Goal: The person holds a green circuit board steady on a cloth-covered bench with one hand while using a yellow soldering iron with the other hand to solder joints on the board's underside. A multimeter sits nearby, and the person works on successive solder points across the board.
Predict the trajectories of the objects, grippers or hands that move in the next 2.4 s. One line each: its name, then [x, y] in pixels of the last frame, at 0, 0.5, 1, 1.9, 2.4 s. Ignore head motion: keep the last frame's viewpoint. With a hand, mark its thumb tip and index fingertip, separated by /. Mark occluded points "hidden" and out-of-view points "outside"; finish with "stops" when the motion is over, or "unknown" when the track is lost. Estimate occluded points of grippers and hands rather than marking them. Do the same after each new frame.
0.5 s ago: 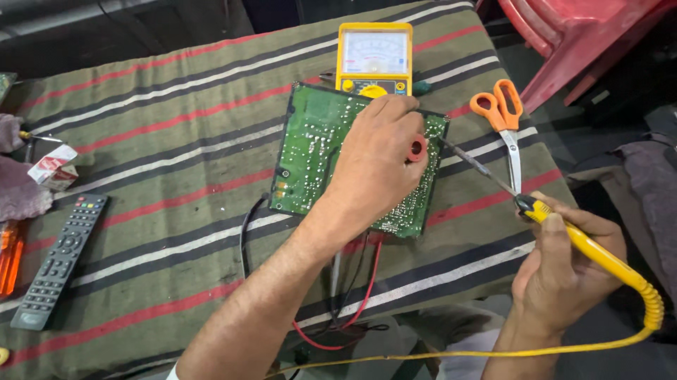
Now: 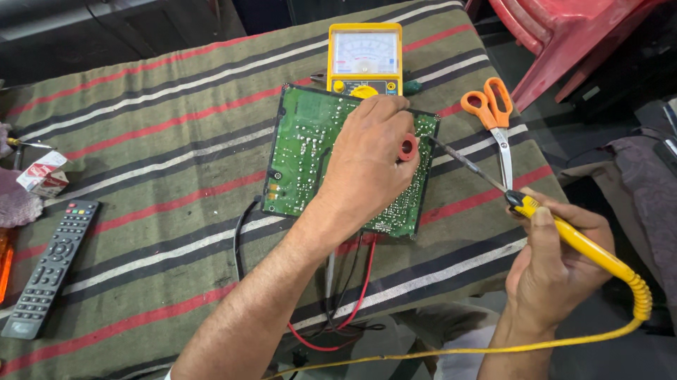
yellow soldering iron: [555, 225] [592, 171] [598, 45] [506, 184] [503, 280]
left hand: [410, 144]/[406, 130] [409, 144]/[405, 129] [406, 142]/[398, 129] [405, 142]/[393, 131] [404, 141]/[392, 130]
right hand: [541, 210]/[552, 210] [574, 167]/[590, 156] [581, 55]/[580, 17] [480, 190]/[459, 149] [488, 266]/[481, 235]

